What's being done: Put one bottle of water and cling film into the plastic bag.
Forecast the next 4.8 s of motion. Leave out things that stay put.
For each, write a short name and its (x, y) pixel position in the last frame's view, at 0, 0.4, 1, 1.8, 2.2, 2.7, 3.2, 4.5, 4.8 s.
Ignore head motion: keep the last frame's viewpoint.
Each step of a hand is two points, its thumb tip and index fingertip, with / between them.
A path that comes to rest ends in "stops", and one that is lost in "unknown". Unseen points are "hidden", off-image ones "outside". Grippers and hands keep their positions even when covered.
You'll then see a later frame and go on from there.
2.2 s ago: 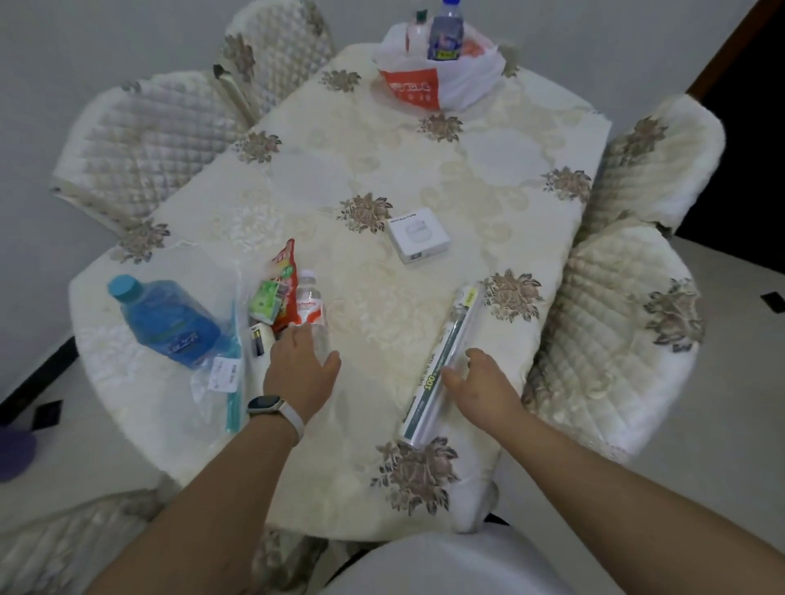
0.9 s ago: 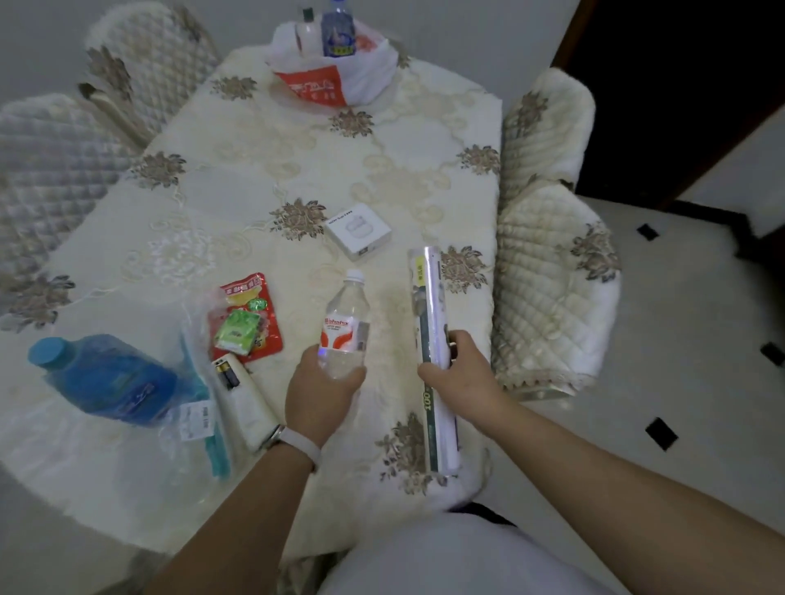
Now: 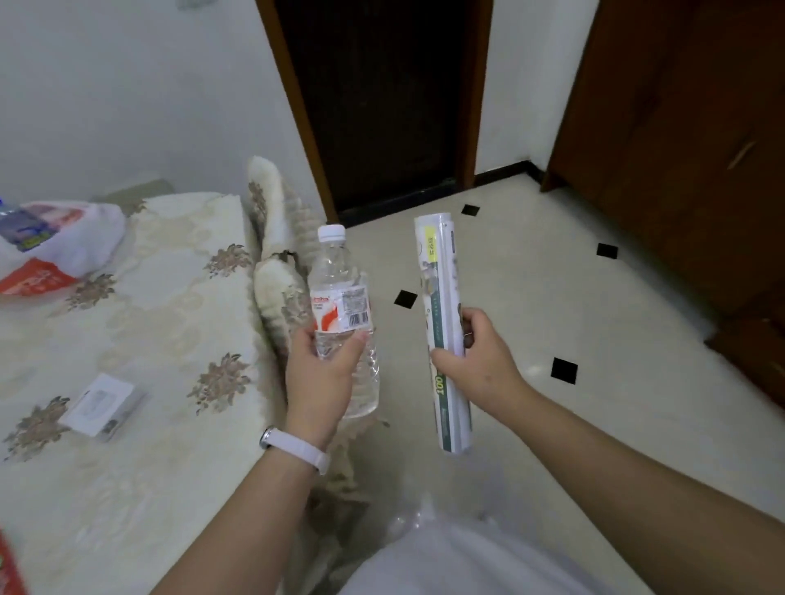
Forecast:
clear water bottle with red and white label: (341, 319) (455, 236) (426, 144) (352, 87) (329, 54) (260, 68) (179, 79) (7, 155) outside
roll of cling film: (444, 334) (557, 260) (497, 153) (403, 84) (371, 54) (300, 55) (215, 65) (17, 141) outside
left hand: (364, 331)/(337, 319) (471, 250)/(437, 238) (438, 157)/(420, 151) (362, 98)/(346, 96) (339, 67)/(325, 63) (272, 75)/(260, 78) (193, 86)/(178, 88) (22, 159)/(7, 169) (11, 184)/outside
right hand: (433, 352)/(449, 314) (542, 275)/(557, 250) (487, 162)/(502, 147) (398, 91)/(403, 83) (369, 62)/(367, 56) (301, 65)/(296, 56) (218, 74)/(210, 68) (27, 145)/(9, 149) outside

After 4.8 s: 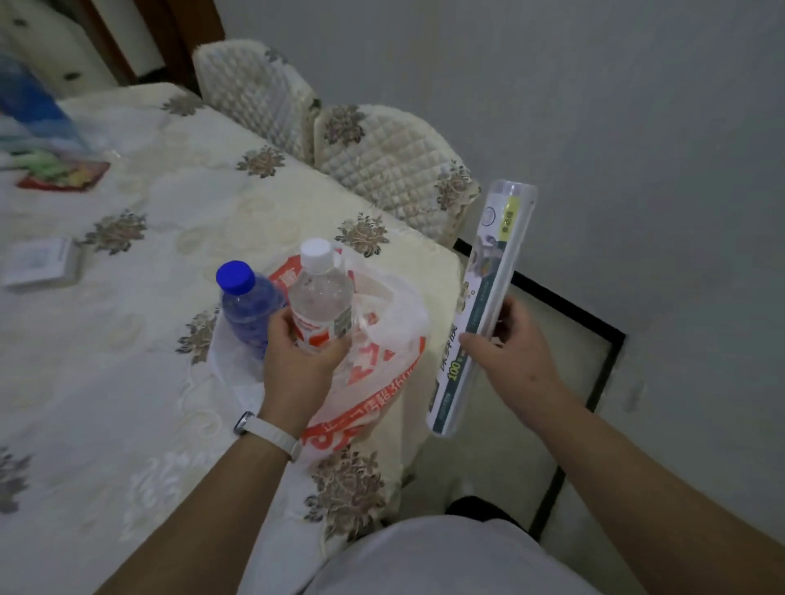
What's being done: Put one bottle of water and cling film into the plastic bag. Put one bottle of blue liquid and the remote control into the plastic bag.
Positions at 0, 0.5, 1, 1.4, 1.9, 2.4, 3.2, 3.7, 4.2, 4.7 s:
clear water bottle with red and white label: (321, 314) (322, 307) (318, 330) (317, 338) (317, 338) (317, 338) (317, 338) (317, 338) (317, 338) hidden
roll of cling film: (481, 310) (421, 236) (385, 244) (351, 326) (325, 384) (323, 390) (347, 395) (360, 395) (360, 395) hidden
left hand: (352, 336)/(309, 304) (352, 315)/(304, 300) (351, 340)/(302, 330) (318, 372)/(294, 358) (255, 426)/(253, 438) (225, 444)/(206, 471) (261, 457)/(203, 437) (339, 529)/(294, 509) outside outside
right hand: (460, 334)/(475, 303) (409, 266)/(414, 240) (380, 297)/(384, 254) (371, 367)/(351, 329) (369, 395)/(338, 363) (357, 400)/(351, 374) (380, 391)/(373, 375) (384, 457)/(365, 436) outside/(236, 574) outside

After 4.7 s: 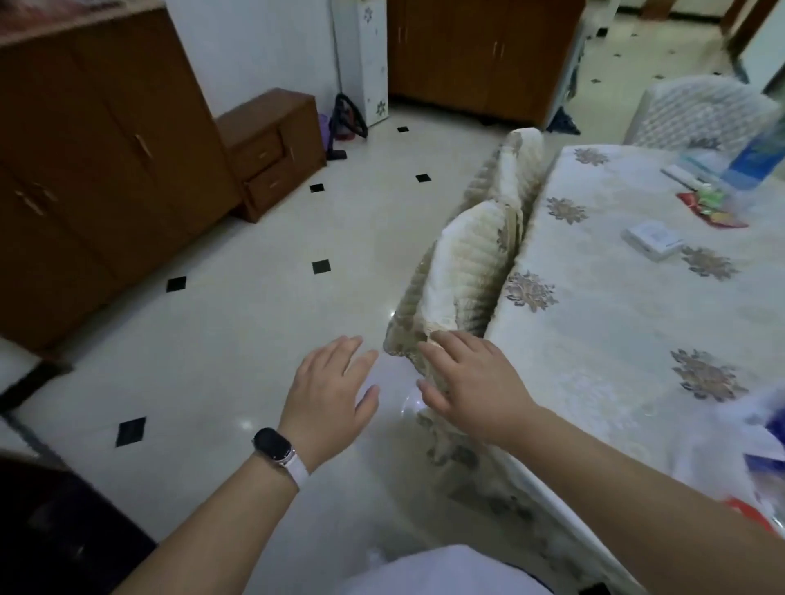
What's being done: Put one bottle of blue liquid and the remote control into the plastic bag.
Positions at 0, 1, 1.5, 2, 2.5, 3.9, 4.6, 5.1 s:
left hand: (371, 386)/(366, 357) (265, 192)/(262, 180) (291, 145)/(291, 137) (320, 94)/(325, 88) (398, 71)/(404, 65) (576, 48)/(587, 47) (658, 77)/(673, 80) (699, 100)/(713, 110)
right hand: (424, 381)/(429, 350) (303, 188)/(309, 180) (332, 144)/(340, 139) (349, 90)/(361, 88) (423, 79)/(435, 82) (580, 53)/(594, 59) (655, 88)/(666, 101) (674, 110)/(676, 127)

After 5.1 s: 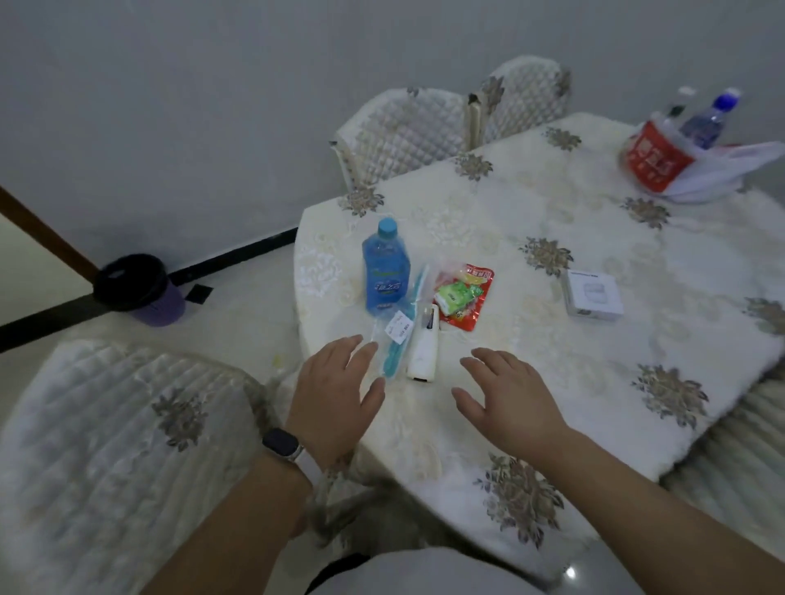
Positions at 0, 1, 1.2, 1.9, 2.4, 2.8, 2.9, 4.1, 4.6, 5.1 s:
bottle of blue liquid with light blue cap: (386, 269) (387, 261) (390, 256) (374, 259) (449, 356) (727, 572) outside outside outside outside
white remote control: (424, 343) (423, 338) (423, 340) (463, 362) (555, 442) outside outside outside outside outside
left hand: (377, 380)/(369, 350) (397, 292)/(379, 246) (403, 284)/(381, 244) (387, 291)/(371, 242) (456, 395)/(453, 327) outside/(742, 556) outside outside outside outside
right hand: (458, 392)/(467, 370) (411, 331)/(434, 321) (406, 332)/(436, 320) (449, 362)/(470, 348) (537, 431)/(566, 420) outside outside outside outside outside

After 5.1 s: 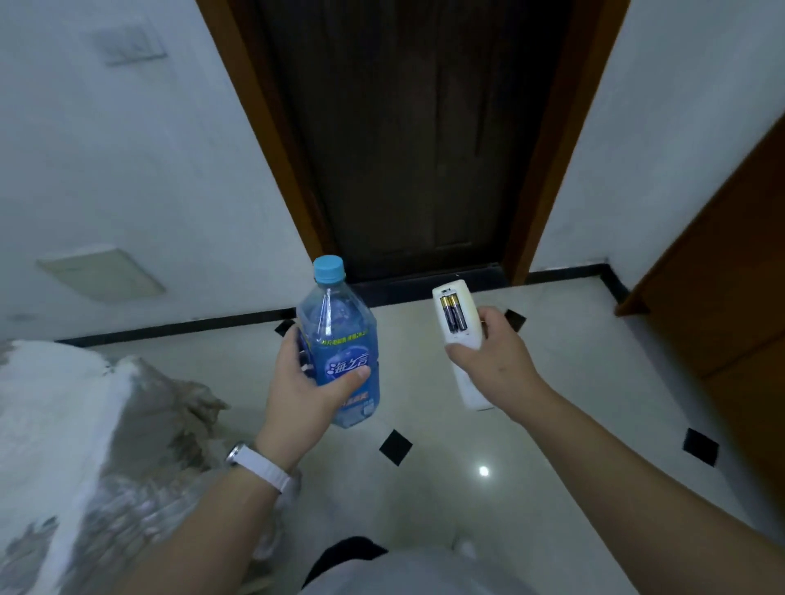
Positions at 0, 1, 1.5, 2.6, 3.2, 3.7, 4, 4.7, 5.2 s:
bottle of blue liquid with light blue cap: (339, 346) (151, 233) (78, 211) outside outside outside outside outside outside
white remote control: (464, 343) (205, 202) (131, 163) outside outside outside outside outside outside
left hand: (366, 370)/(327, 320) (152, 221)/(117, 207) (89, 177)/(50, 177) outside outside outside outside outside outside
right hand: (446, 344)/(462, 316) (196, 208)/(198, 190) (120, 163)/(118, 152) outside outside outside outside outside outside

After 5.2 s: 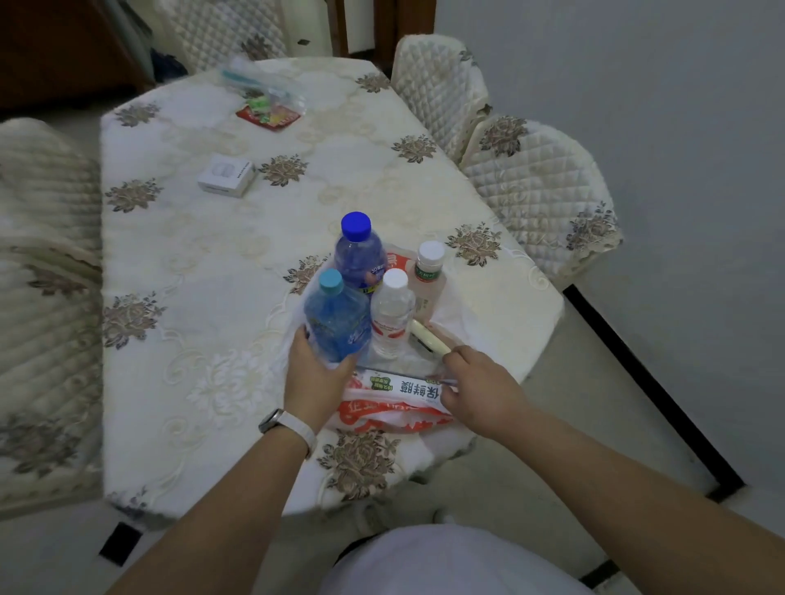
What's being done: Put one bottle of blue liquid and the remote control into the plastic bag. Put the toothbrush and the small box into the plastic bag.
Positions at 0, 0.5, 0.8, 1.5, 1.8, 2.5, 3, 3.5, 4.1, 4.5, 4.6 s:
left hand: (359, 350)/(327, 322) (324, 464)/(300, 423) (203, 558)/(183, 519) outside outside outside outside outside outside outside outside
right hand: (444, 385)/(447, 366) (399, 429)/(396, 401) (288, 509)/(287, 460) outside outside outside outside outside outside outside outside

